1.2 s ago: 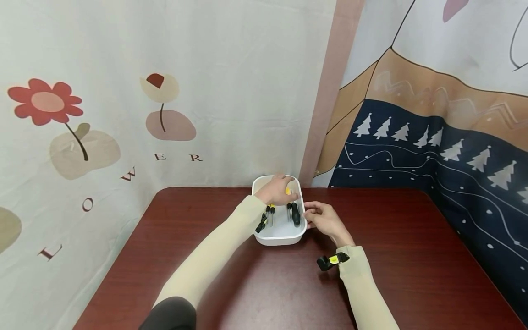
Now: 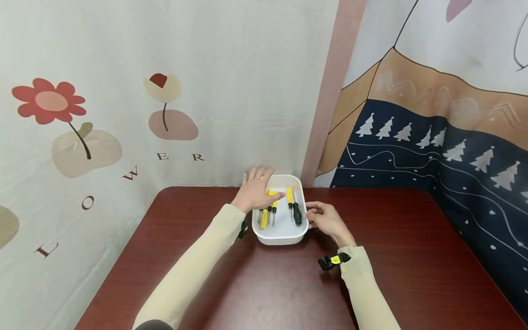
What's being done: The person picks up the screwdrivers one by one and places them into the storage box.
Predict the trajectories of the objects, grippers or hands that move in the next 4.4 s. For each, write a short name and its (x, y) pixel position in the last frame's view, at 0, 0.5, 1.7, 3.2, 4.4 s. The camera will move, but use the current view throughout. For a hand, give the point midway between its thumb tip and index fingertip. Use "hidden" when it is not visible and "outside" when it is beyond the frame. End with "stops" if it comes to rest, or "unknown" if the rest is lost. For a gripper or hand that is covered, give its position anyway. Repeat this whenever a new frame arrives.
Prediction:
small black-handled screwdriver: hidden hidden (236, 228) (237, 221) (241, 213)
left hand: (272, 181) (258, 179) (233, 200) (231, 219) (236, 200)

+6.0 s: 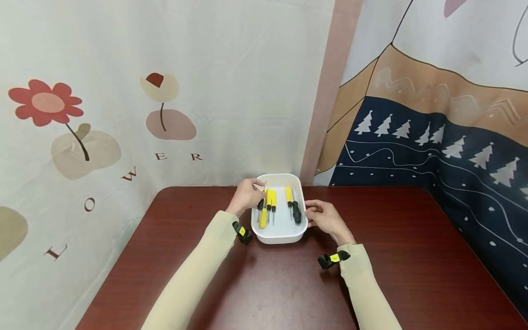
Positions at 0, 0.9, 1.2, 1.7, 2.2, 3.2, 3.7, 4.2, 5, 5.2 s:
small black-handled screwdriver: (261, 203) (269, 201) (271, 201) (275, 202) (279, 204) (282, 206) (282, 208) stops
left hand: (257, 190) (267, 190) (269, 193) (270, 194) (274, 193) (279, 197) stops

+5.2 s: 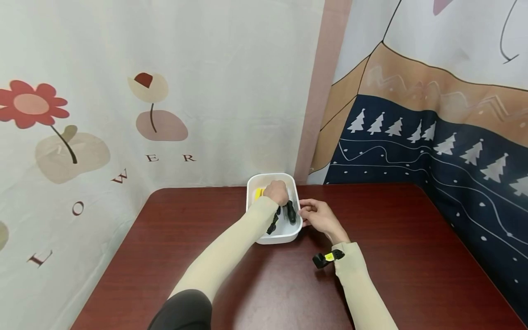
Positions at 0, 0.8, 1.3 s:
left hand: (277, 196) (278, 195) (274, 185)
right hand: (292, 207) (292, 209) (297, 198)

